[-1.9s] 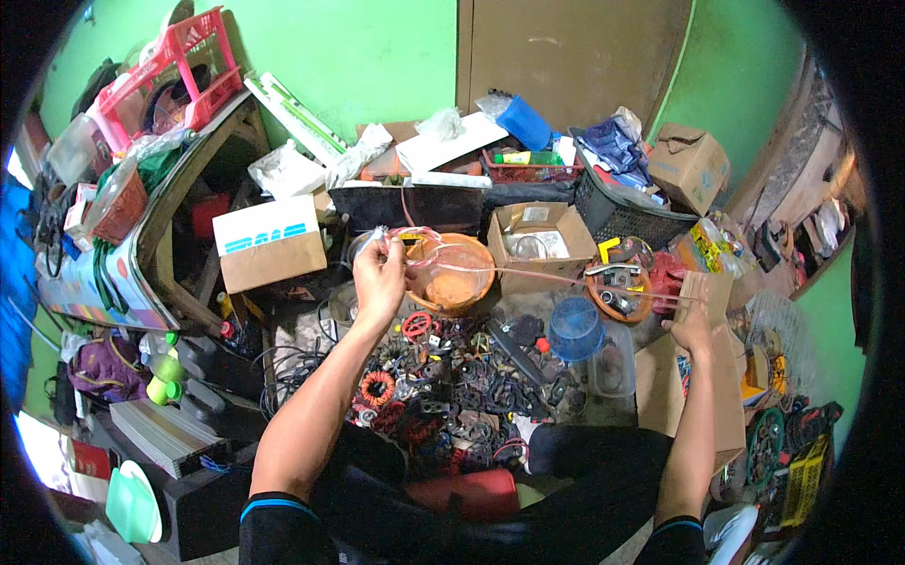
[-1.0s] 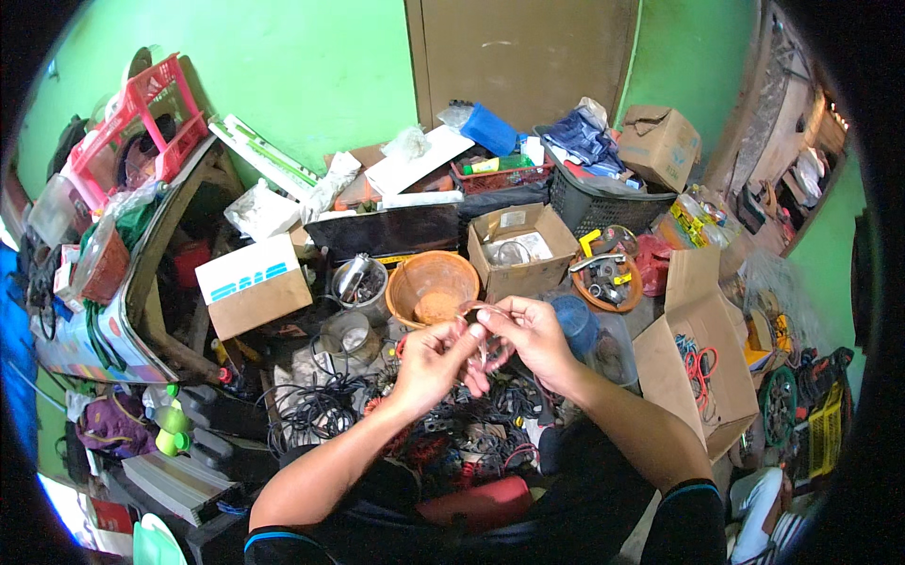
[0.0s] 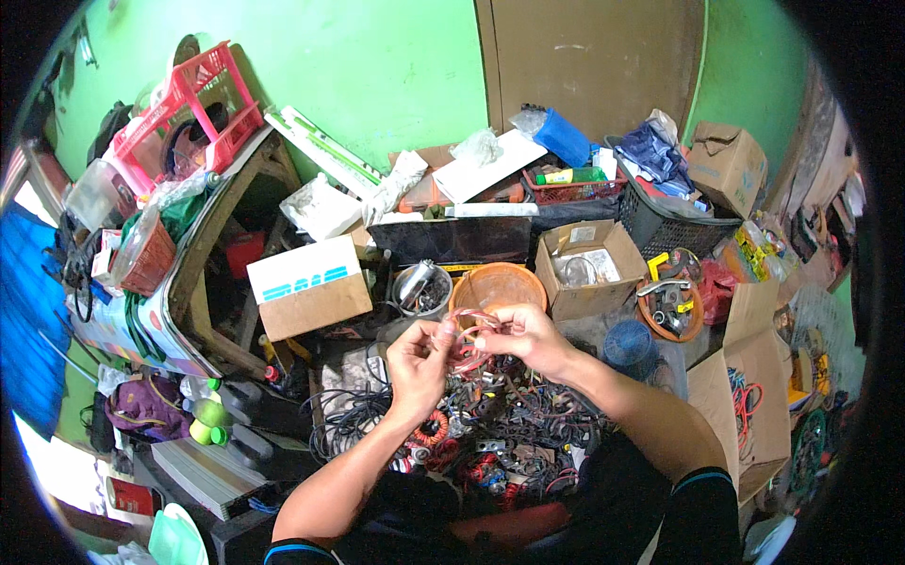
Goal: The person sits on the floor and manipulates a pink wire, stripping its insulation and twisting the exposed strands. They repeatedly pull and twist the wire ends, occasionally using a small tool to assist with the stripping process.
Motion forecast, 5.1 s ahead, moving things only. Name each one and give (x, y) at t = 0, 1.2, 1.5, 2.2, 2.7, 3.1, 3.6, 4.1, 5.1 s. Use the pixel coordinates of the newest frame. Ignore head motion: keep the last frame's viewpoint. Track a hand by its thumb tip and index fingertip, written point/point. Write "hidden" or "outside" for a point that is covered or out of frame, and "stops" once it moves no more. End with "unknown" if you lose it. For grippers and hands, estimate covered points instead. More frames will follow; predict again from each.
coiled pink wire: (471, 340) (423, 310) (423, 301) (422, 299) (513, 339) (520, 355) (509, 342) (497, 328) (434, 331)
left hand: (447, 323)/(452, 340) (385, 293)/(403, 311) (385, 293)/(400, 311) (417, 293)/(434, 304) (516, 359)/(516, 345) (511, 363)/(507, 361) (497, 356)/(495, 354) (484, 339)/(484, 342) (408, 292)/(414, 320)
right hand: (482, 340)/(478, 341) (719, 354)/(720, 274) (698, 247)/(709, 209) (548, 401)/(540, 391) (531, 342)/(521, 311) (520, 348)/(511, 323) (540, 340)/(531, 322) (549, 332)/(534, 312) (570, 434)/(558, 406)

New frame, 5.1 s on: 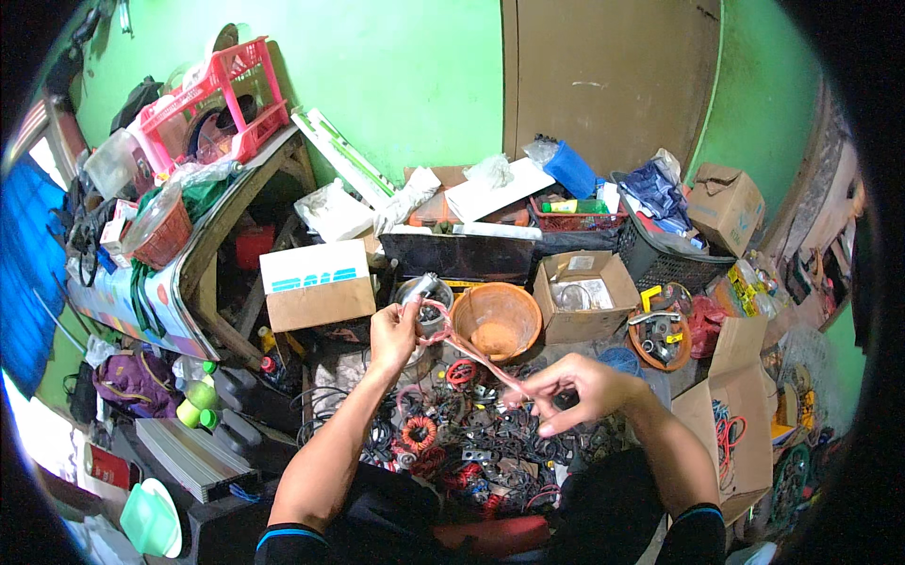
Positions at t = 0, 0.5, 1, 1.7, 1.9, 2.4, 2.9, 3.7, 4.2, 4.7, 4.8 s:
coiled pink wire: (441, 331) (455, 319) (421, 299) (529, 345) (522, 343) (526, 352) (475, 326) (401, 316) (475, 310) (540, 365) (538, 370)
left hand: (418, 296)/(419, 323) (428, 302)/(427, 329) (374, 280)/(385, 307) (510, 323)/(513, 350) (509, 326)/(505, 349) (511, 328)/(508, 352) (457, 290)/(462, 321) (371, 294)/(376, 317) (450, 297)/(455, 320) (523, 348)/(520, 375) (521, 345)/(517, 373)
right hand: (561, 429)/(551, 403) (704, 277)/(709, 241) (673, 342)/(672, 339) (531, 356)/(528, 332) (545, 352)/(541, 320) (538, 368)/(530, 327) (540, 406)/(545, 413) (656, 375)/(661, 345) (579, 400)/(568, 374) (552, 378)/(547, 329) (556, 394)/(543, 335)

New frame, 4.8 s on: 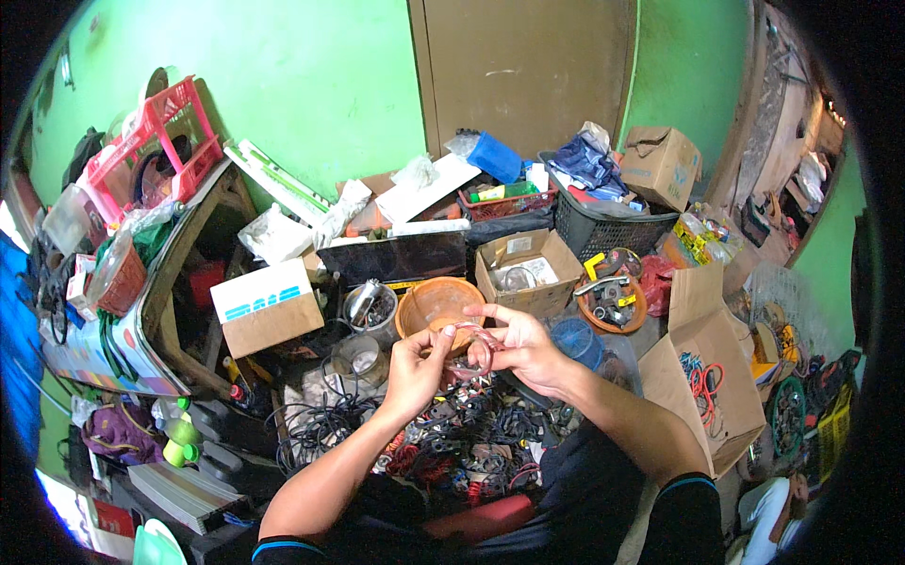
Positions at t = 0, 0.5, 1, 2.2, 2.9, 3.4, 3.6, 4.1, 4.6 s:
coiled pink wire: (468, 350) (465, 331) (443, 323) (425, 315) (355, 313) (314, 313) (374, 321) (453, 342) (450, 325)
left hand: (447, 329)/(451, 357) (434, 316)/(447, 341) (435, 300)/(443, 324) (393, 301)/(397, 315) (314, 297)/(316, 303) (284, 300)/(287, 317) (353, 301)/(354, 318) (443, 319)/(439, 335) (444, 316)/(438, 325)
right hand: (487, 370)/(465, 316) (493, 332)/(493, 312) (535, 373)/(524, 341) (617, 262)/(646, 243) (626, 350)/(628, 338) (599, 414)/(590, 392) (485, 397)/(473, 374) (473, 339)/(465, 301) (482, 326)/(469, 316)

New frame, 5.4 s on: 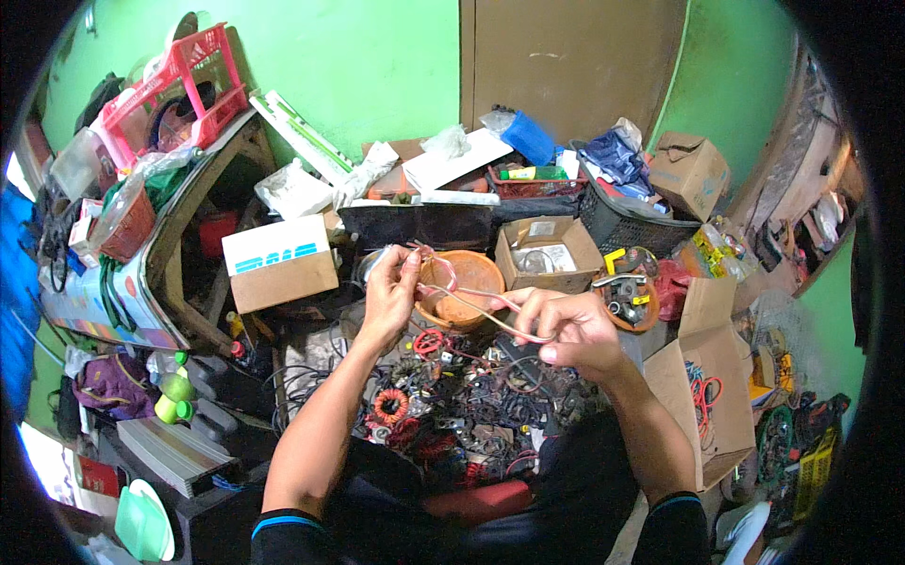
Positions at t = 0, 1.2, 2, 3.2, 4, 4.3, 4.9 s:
coiled pink wire: (438, 278) (460, 298) (391, 278) (497, 297) (486, 283) (470, 279) (415, 265)
left hand: (417, 251)/(422, 262) (439, 272)/(435, 281) (364, 260)/(356, 273) (480, 286)/(470, 304) (461, 269)/(459, 286) (444, 255)/(443, 275) (391, 252)/(395, 272)
right hand: (534, 362)/(546, 354) (505, 321)/(502, 316) (728, 295)/(728, 283) (513, 304)/(502, 299) (548, 301)/(536, 299) (559, 350)/(552, 330) (674, 359)/(657, 316)

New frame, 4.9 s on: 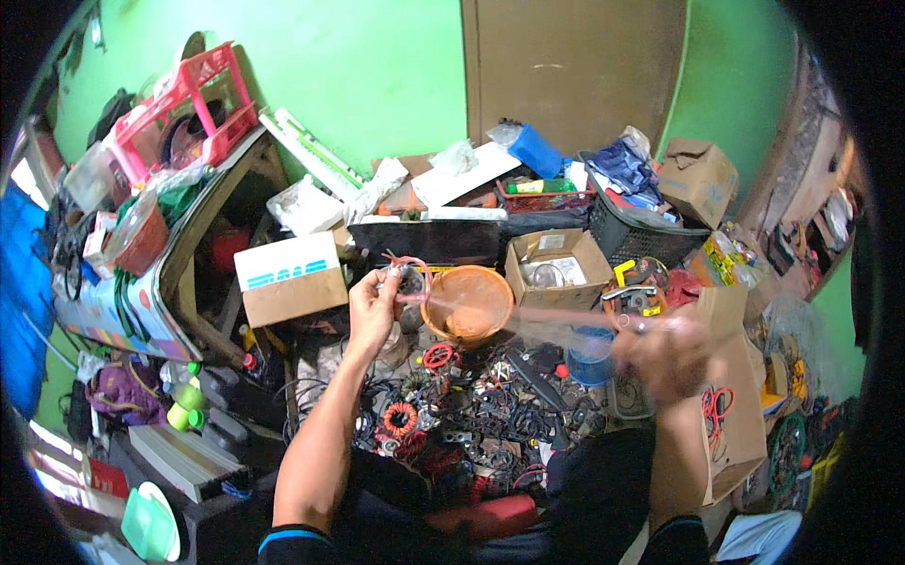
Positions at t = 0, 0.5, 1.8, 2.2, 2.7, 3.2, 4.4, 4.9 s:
coiled pink wire: (414, 285) (459, 291) (414, 291) (522, 319) (525, 340) (519, 330) (486, 301) (491, 338)
left hand: (396, 270)/(400, 289) (430, 284)/(425, 304) (400, 284)/(397, 293) (508, 320)/(502, 304) (502, 336)/(498, 335) (496, 323)/(484, 327) (460, 312)/(454, 303) (486, 300)/(480, 332)
right hand: (671, 379)/(652, 336) (689, 274)/(713, 235) (603, 393)/(595, 382) (528, 318)/(515, 309) (529, 342)/(521, 300) (540, 328)/(537, 314) (660, 273)/(683, 234) (499, 371)/(490, 343)

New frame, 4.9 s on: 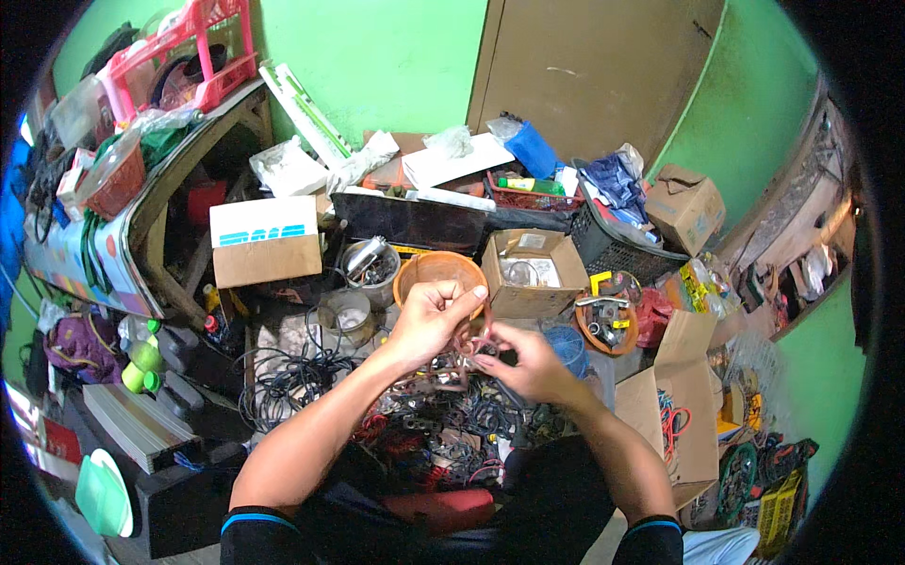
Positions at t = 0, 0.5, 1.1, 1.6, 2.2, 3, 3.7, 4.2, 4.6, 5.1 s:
coiled pink wire: (478, 328) (352, 271) (433, 289) (486, 335) (453, 317) (434, 313) (430, 298) (469, 339) (355, 278) (447, 316)
left hand: (480, 288)/(469, 320) (316, 242)/(316, 270) (409, 254)/(415, 285) (474, 311)/(469, 331) (425, 275)/(429, 276) (414, 273)/(411, 282) (414, 263)/(406, 280) (466, 290)/(459, 305) (331, 241)/(330, 258) (435, 271)/(437, 294)
right hand: (480, 363)/(473, 333) (672, 324)/(658, 323) (513, 339)/(510, 323) (491, 361)/(491, 366) (516, 380)/(518, 377) (618, 351)/(607, 346) (676, 285)/(700, 269) (472, 355)/(467, 346) (648, 297)/(635, 299) (498, 339)/(501, 308)

